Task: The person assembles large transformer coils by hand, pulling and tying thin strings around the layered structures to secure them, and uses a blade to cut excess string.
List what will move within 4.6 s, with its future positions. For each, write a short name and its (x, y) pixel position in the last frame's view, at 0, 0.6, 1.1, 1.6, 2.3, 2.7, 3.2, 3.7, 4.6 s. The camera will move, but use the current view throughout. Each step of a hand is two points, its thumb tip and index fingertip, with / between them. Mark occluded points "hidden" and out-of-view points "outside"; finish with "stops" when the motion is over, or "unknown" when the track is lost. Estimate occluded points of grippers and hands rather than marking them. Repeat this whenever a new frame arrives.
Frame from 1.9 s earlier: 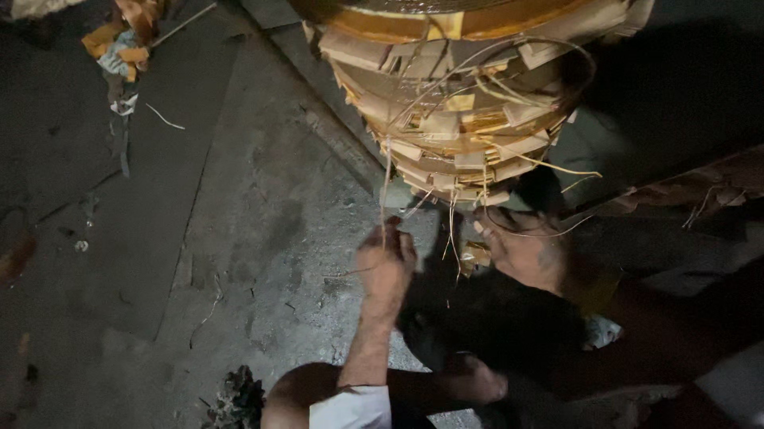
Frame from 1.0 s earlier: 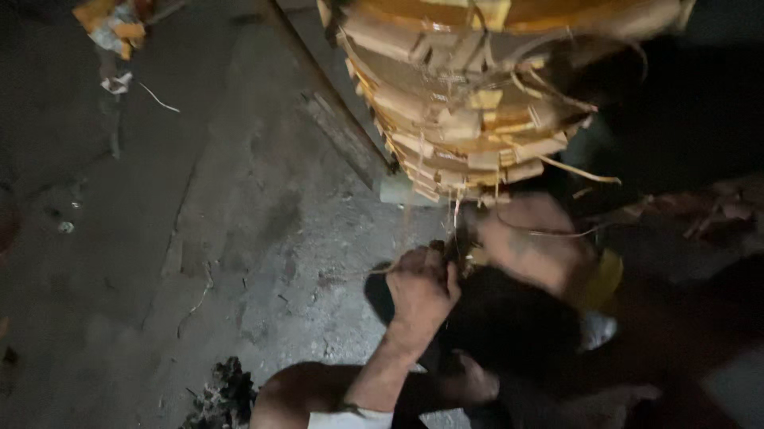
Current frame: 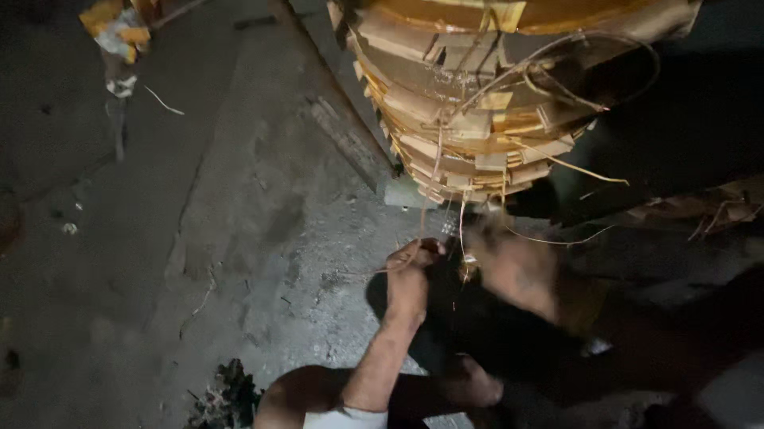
steel knife blade: hidden (447, 282) hidden hidden (473, 256) (465, 257) hidden hidden hidden
left hand: (430, 255)/(441, 251) (425, 266)/(432, 263) (423, 261)/(434, 260) (427, 263)/(439, 256) (413, 289)/(421, 281) (430, 266)/(429, 241) (427, 256)/(436, 249) (422, 255)/(429, 252) (433, 253)/(440, 248)
right hand: (485, 255)/(474, 240) (457, 262)/(449, 255) (480, 265)/(465, 246) (488, 275)/(473, 253) (515, 291)/(497, 255) (513, 288)/(499, 260) (495, 241)/(482, 214) (472, 230)/(468, 217) (479, 258)/(473, 244)

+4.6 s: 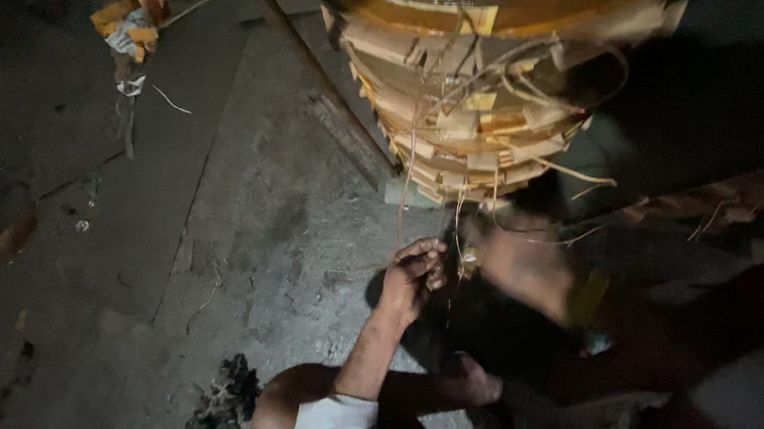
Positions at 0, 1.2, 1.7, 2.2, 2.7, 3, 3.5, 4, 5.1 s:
steel knife blade: hidden hidden hidden (445, 262) hidden hidden hidden (467, 248) hidden
short thin copper wire: (443, 222) (424, 208) (430, 214) (436, 220) (442, 225) (440, 222) (437, 216) (433, 209) (448, 221)
left hand: (433, 256)/(440, 251) (405, 250)/(405, 231) (424, 257)/(433, 252) (432, 261)/(439, 258) (432, 259)/(438, 259) (448, 280)/(455, 275) (441, 245)/(422, 225) (435, 250)/(423, 218) (434, 253)/(443, 249)
right hand: (478, 263)/(473, 249) (476, 284)/(475, 247) (473, 250)/(467, 228) (472, 227)/(460, 226) (471, 248)/(463, 226) (480, 225)/(473, 224) (515, 288)/(495, 260) (498, 268)/(490, 251) (481, 244)/(477, 223)

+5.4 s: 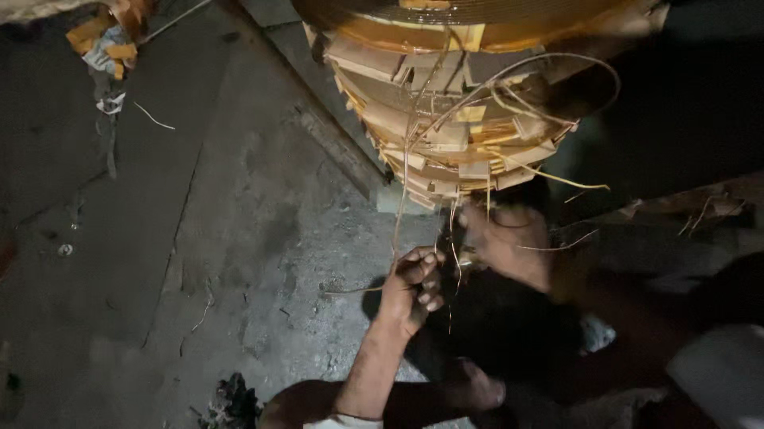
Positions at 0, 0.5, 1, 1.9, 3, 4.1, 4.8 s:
steel knife blade: hidden hidden (440, 265) hidden hidden (502, 363) (501, 340)
long thin copper wire: (540, 248) (540, 248) (540, 248) (540, 248) (540, 248) hidden (584, 261)
left hand: (429, 264)/(436, 263) (430, 268)/(434, 266) (430, 265)/(435, 269) (428, 266)/(432, 266) (428, 270)/(435, 267) (423, 198)/(428, 203) (492, 223)/(505, 231)
right hand: (470, 252)/(471, 229) (481, 255)/(468, 229) (467, 272)/(458, 258) (470, 256)/(456, 240) (465, 256)/(454, 235) (556, 374)/(532, 351) (550, 357)/(527, 329)

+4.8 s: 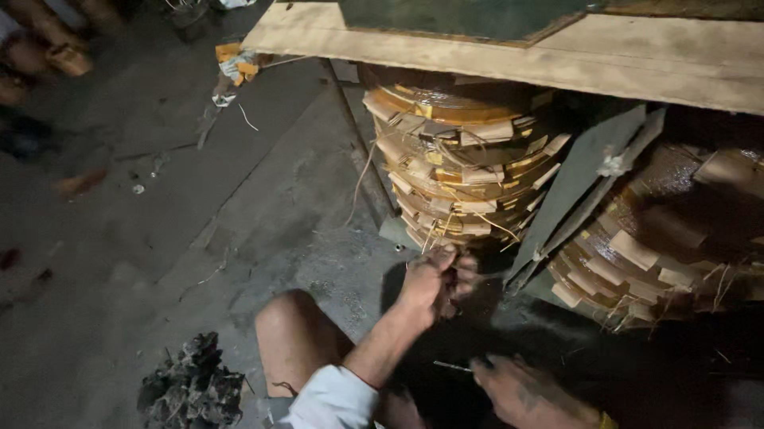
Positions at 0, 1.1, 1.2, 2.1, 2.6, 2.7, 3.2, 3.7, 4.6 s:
steel knife blade: (456, 367) (464, 297) (459, 303) (449, 313) (449, 312) (449, 315) (451, 318) (454, 333) (439, 330)
long thin copper wire: (477, 274) (436, 291) (431, 288) (428, 277) (427, 276) (428, 279) (427, 266) (437, 265) (425, 281)
left hand: (449, 254)/(461, 263) (392, 316)/(397, 311) (388, 283)/(391, 282) (444, 242)/(448, 245) (437, 230)/(443, 233) (437, 234)/(443, 237) (432, 240)/(437, 246) (443, 239)/(446, 246) (429, 224)/(432, 222)
right hand: (495, 391)/(483, 364) (445, 286)/(445, 289) (445, 297)/(441, 300) (431, 327)/(432, 327) (434, 332)/(435, 325) (434, 333)/(434, 324) (438, 340)/(434, 330) (449, 346)/(455, 332) (440, 348)/(447, 330)

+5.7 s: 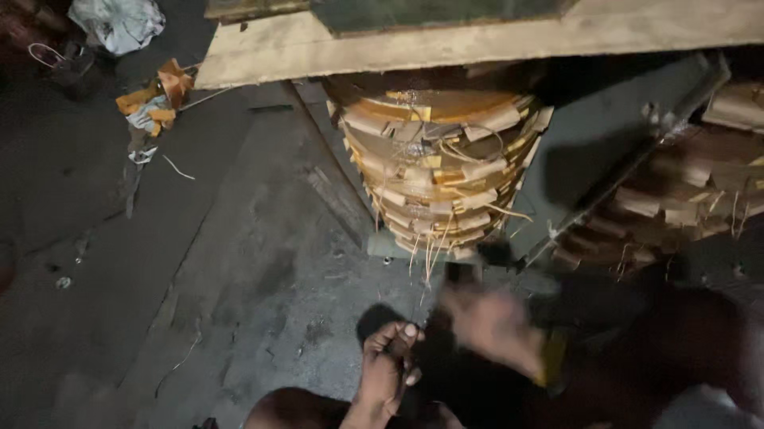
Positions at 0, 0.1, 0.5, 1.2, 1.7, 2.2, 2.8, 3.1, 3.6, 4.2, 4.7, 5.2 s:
steel knife blade: hidden hidden hidden hidden hidden hidden (472, 248) (464, 231) hidden hidden (468, 239) (467, 243)
long thin copper wire: (425, 292) (422, 296) (426, 294) (420, 311) (420, 300) (414, 326) (441, 261) stops
thin copper wire: hidden hidden hidden hidden hidden hidden (450, 235) (452, 227) (441, 261) (448, 244) (454, 229) (444, 246)
left hand: (409, 328)/(416, 340) (409, 329)/(414, 341) (411, 337)/(416, 347) (409, 335)/(414, 339) (407, 332)/(409, 339) (401, 355)/(403, 365) (428, 237)/(427, 235) (439, 237)/(447, 231) (426, 274)/(431, 275) (363, 375)/(380, 360) (442, 233)/(452, 234) (424, 256)/(431, 265)
right hand: (465, 309)/(455, 290) (468, 306)/(460, 289) (469, 297)/(464, 284) (446, 304)/(462, 316) (443, 305)/(448, 298) (444, 378)/(435, 359) (494, 283)/(495, 261) (487, 263)/(482, 239) (471, 270)/(460, 247) (466, 287)/(464, 249) (492, 279)/(490, 249) (473, 254)/(469, 239)

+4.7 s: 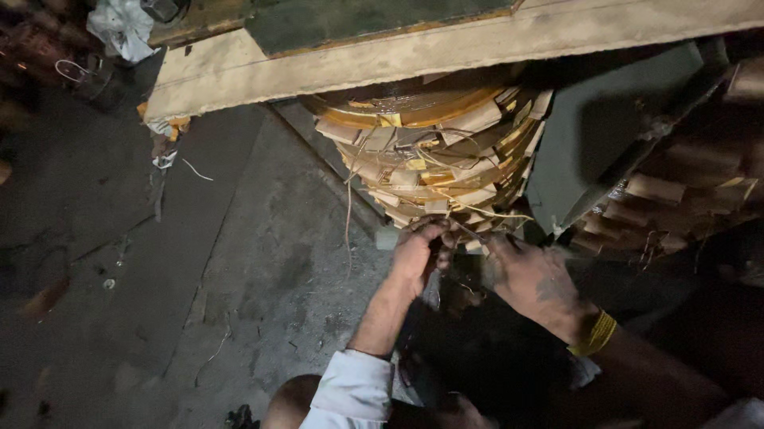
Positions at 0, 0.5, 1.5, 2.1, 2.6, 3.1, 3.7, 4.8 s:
steel knife blade: (469, 231) (467, 235) (464, 244) hidden hidden hidden (419, 320) (451, 247)
thin copper wire: (454, 222) (446, 239) hidden (447, 286) (449, 280) (445, 297) (447, 290) (403, 266)
left hand: (441, 226)/(452, 227) (425, 250)/(433, 258) (396, 285)/(396, 265) (429, 328)/(442, 315) (434, 327)/(442, 324) (423, 332)/(430, 329) (420, 336)/(422, 339) (385, 307)/(378, 294)
right hand: (495, 272)/(492, 240) (472, 248)/(468, 232) (490, 273)/(485, 246) (484, 289)/(496, 282) (462, 309)/(459, 293) (452, 285)/(473, 272) (455, 295)/(441, 283) (471, 275)/(464, 255)

